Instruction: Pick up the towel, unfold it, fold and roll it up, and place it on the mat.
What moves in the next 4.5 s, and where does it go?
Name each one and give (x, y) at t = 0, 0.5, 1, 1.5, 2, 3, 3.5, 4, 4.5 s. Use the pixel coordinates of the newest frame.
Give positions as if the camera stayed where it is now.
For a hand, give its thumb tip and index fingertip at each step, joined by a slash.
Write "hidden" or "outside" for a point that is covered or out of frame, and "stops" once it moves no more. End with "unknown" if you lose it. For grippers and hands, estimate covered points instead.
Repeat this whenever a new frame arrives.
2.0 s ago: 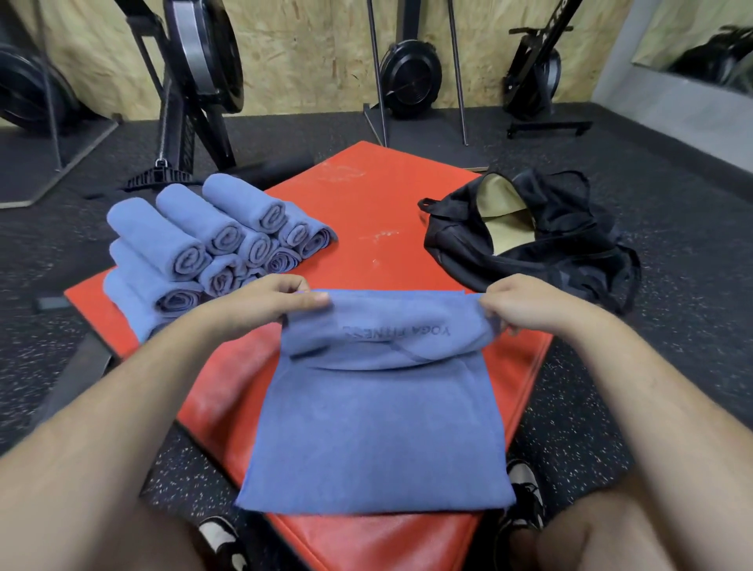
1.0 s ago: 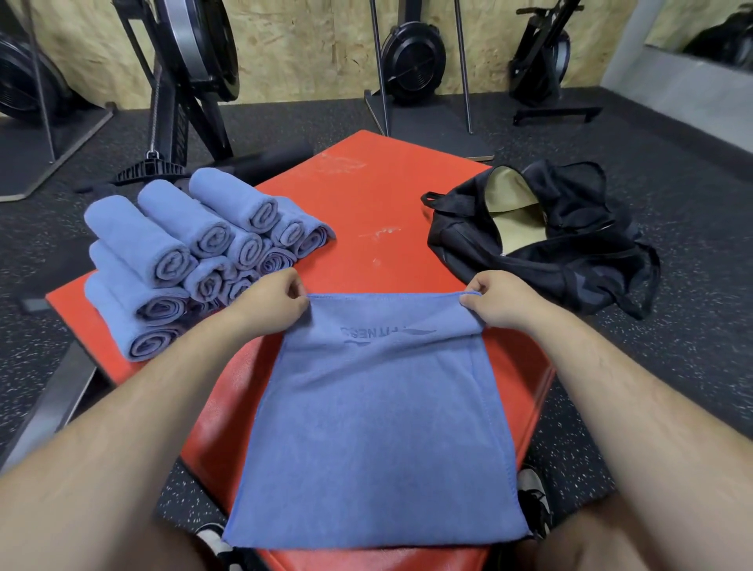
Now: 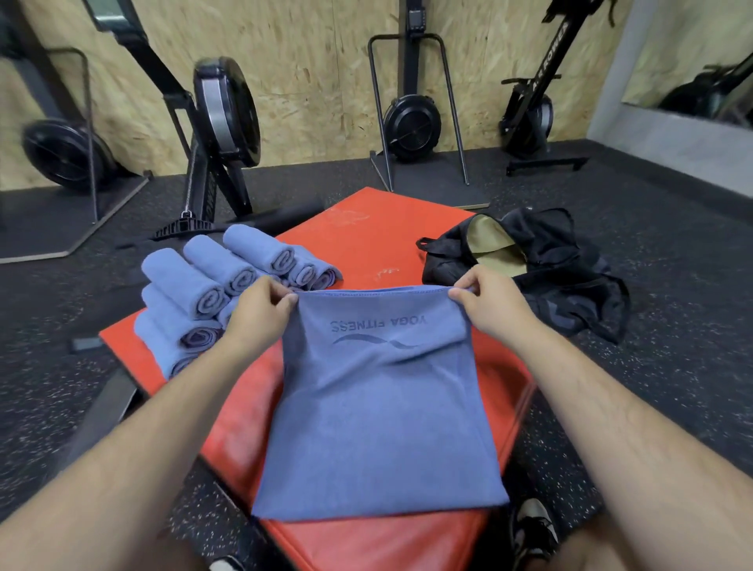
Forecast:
blue towel with Yoga Fitness logo: (379, 400) (365, 391) (361, 360) (364, 261) (367, 384) (375, 398) (368, 396) (372, 393) (409, 387)
left hand: (291, 293)/(285, 304) (211, 254)/(204, 261) (70, 111)/(63, 91) (192, 148)/(203, 156) (255, 377)/(251, 385) (288, 358)/(288, 364) (326, 355)/(321, 348) (313, 370)/(305, 347) (359, 384)/(368, 378)
right hand: (453, 290)/(458, 293) (504, 248)/(512, 258) (617, 116)/(601, 116) (512, 133)/(499, 132) (488, 391)/(488, 385) (450, 346)/(438, 351) (406, 362)/(402, 339) (423, 366)/(438, 339) (352, 413)/(365, 394)

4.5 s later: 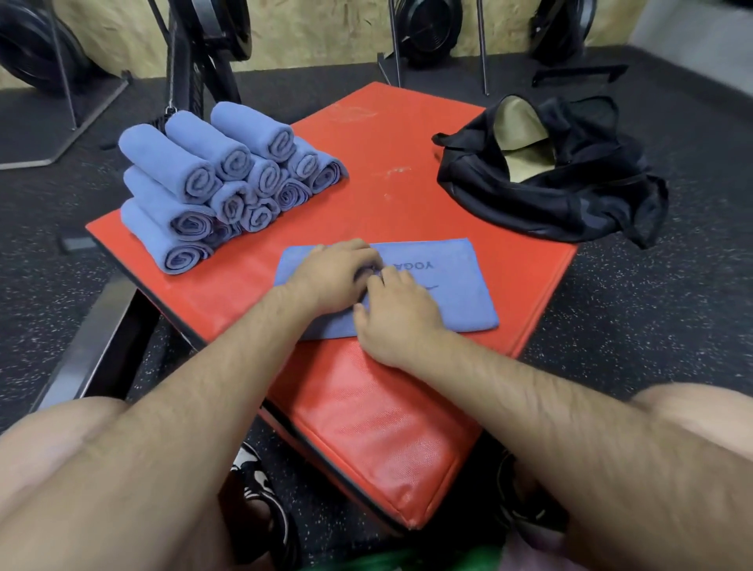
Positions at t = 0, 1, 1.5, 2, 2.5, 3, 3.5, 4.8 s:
blue towel with Yoga Fitness logo: (421, 280) (373, 300) (374, 305) (374, 306) (377, 305) (378, 306) (379, 305) (385, 313)
left hand: (368, 276)/(377, 273) (375, 391)/(374, 363) (371, 373)/(358, 367) (345, 376)/(343, 362) (333, 346)/(340, 343) (337, 376)/(340, 349) (327, 357)/(344, 340) (318, 319)/(339, 318)
right hand: (360, 303)/(374, 287) (394, 389)/(397, 373) (405, 403)/(399, 367) (426, 356)/(429, 351) (435, 351)/(421, 340) (441, 372)/(435, 357) (439, 354)/(425, 336) (444, 320)/(430, 318)

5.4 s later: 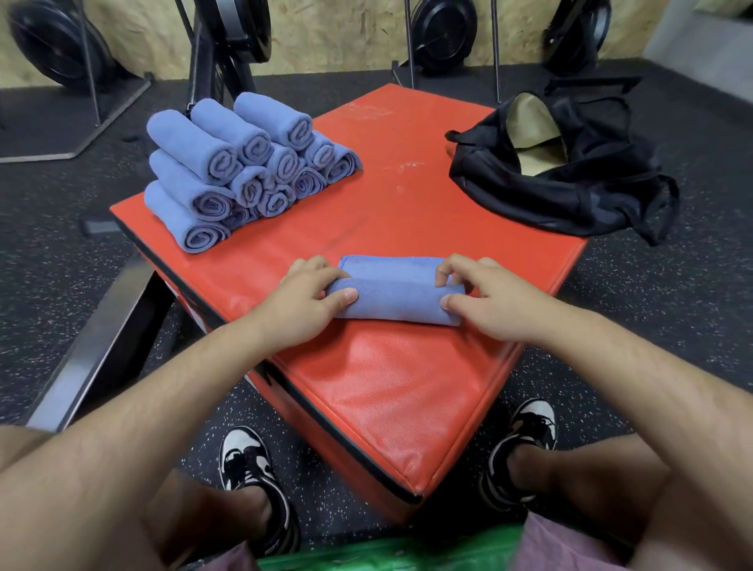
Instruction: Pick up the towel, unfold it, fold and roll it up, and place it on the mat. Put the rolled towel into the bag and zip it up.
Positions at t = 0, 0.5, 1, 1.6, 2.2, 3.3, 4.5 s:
blue towel with Yoga Fitness logo: (395, 292) (398, 280) (400, 289) (395, 280) (302, 210) (276, 219) (276, 219)
black duffel bag with tan lining: (560, 167) (560, 167) (560, 167) (560, 167) (560, 167) (560, 167) (517, 161)
left hand: (354, 292)/(357, 286) (362, 302)/(370, 262) (362, 276)/(370, 256) (367, 303)/(368, 256) (284, 243)/(270, 198) (369, 187)/(361, 164) (495, 211)/(484, 204)
right hand: (444, 305)/(441, 290) (434, 307)/(434, 270) (442, 276)/(436, 275) (429, 298)/(418, 255) (347, 219)/(331, 179) (377, 180)/(379, 150) (508, 217)/(505, 194)

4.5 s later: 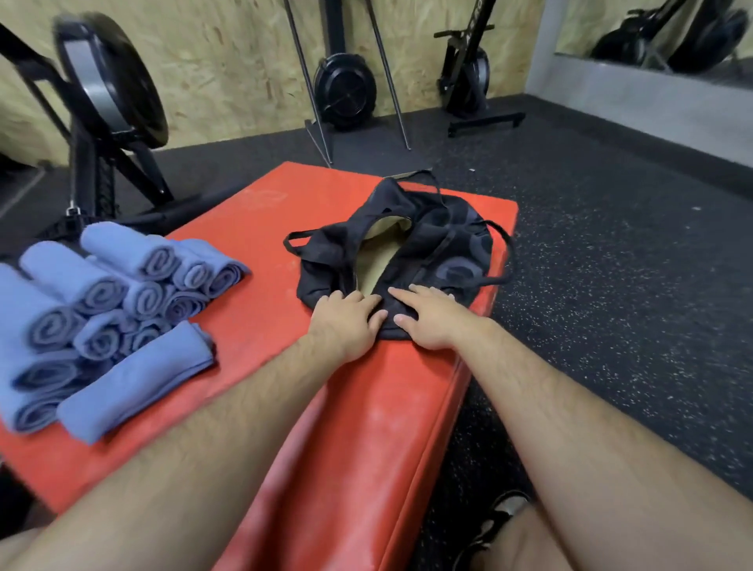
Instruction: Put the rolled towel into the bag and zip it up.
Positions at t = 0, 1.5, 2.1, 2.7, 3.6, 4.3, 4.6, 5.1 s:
blue towel with Yoga Fitness logo: (139, 380) (139, 380) (139, 380) (139, 380) (139, 380) (155, 366) (165, 358) (167, 337)
black duffel bag with tan lining: (398, 253) (343, 338) (343, 308) (346, 315) (335, 326) stops
left hand: (383, 311)/(375, 299) (287, 264)/(306, 247) (248, 243)/(261, 209) (235, 236)/(263, 204) (256, 282)/(266, 238) (161, 362)/(164, 335) (155, 385)/(146, 340) (164, 376)/(138, 309)
right hand: (397, 315)/(393, 287) (416, 291)/(393, 265) (444, 248)/(425, 199) (452, 238)/(435, 196) (407, 275)/(406, 225) (177, 360)/(173, 330) (168, 376)/(167, 353) (124, 338)/(167, 334)

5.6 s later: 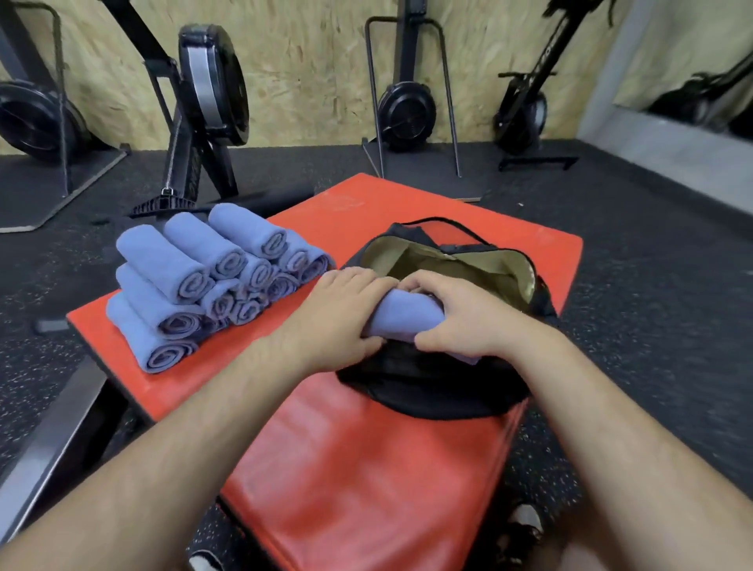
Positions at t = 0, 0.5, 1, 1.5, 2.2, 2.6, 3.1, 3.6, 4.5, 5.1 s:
blue towel with Yoga Fitness logo: (406, 316) (440, 287) (437, 292) (439, 288) (427, 286) (431, 279) (436, 269) (442, 258) stops
black duffel bag with tan lining: (447, 324) (447, 324) (447, 324) (436, 316) stops
rolled blue towel: (248, 231) (248, 231) (248, 231) (248, 231) (248, 231) (248, 231) (248, 231) (248, 231) (243, 222) (389, 254)
left hand: (377, 340)/(392, 288) (426, 302)/(418, 282) (416, 298)/(419, 276) (437, 275)/(427, 239) (422, 284)/(426, 268) (425, 261)/(451, 226) (434, 257)/(462, 224) (349, 282)/(358, 264) (251, 255)/(255, 249) (367, 279)/(376, 237)
right hand: (418, 341)/(400, 299) (454, 305)/(458, 278) (455, 299)/(452, 279) (456, 295)/(450, 254) (438, 297)/(437, 273) (439, 257)/(443, 235) (442, 279)/(444, 251) (376, 278)/(382, 265) (259, 239)/(265, 220) (416, 275)/(405, 222)

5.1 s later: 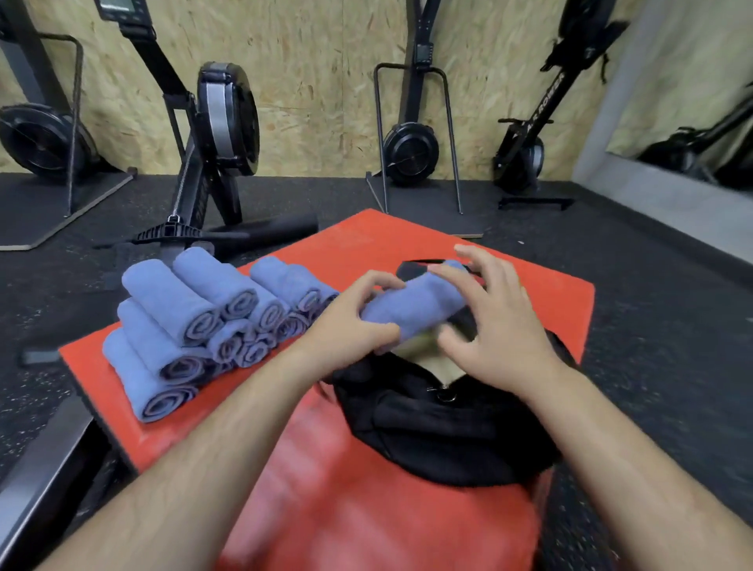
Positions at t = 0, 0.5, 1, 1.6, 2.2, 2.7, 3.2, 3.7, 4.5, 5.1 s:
black duffel bag with tan lining: (453, 383) (453, 383) (451, 382) (444, 369) (442, 364) (445, 364) (446, 364) (454, 348) stops
rolled blue towel: (414, 305) (469, 341) (455, 337) (454, 324) (454, 308) (461, 308) (462, 309) (445, 305) stops
rolled blue towel: (215, 283) (215, 283) (215, 283) (215, 283) (215, 283) (215, 283) (215, 283) (215, 283) (211, 271) (325, 293)
left hand: (392, 332)/(402, 287) (442, 353)/(448, 323) (432, 350)/(428, 321) (425, 333)/(421, 306) (413, 327)/(421, 306) (415, 328)/(413, 320) (422, 328)/(416, 310) (411, 315)/(410, 299) (230, 295)/(229, 294) (314, 317)/(319, 269)
right hand: (445, 331)/(434, 273) (493, 367)/(488, 332) (470, 356)/(475, 327) (476, 341)/(483, 323) (482, 333)/(489, 313) (479, 328)/(487, 324) (481, 331)/(492, 322) (451, 308)/(457, 305) (234, 294)/(233, 289) (352, 290)/(348, 292)

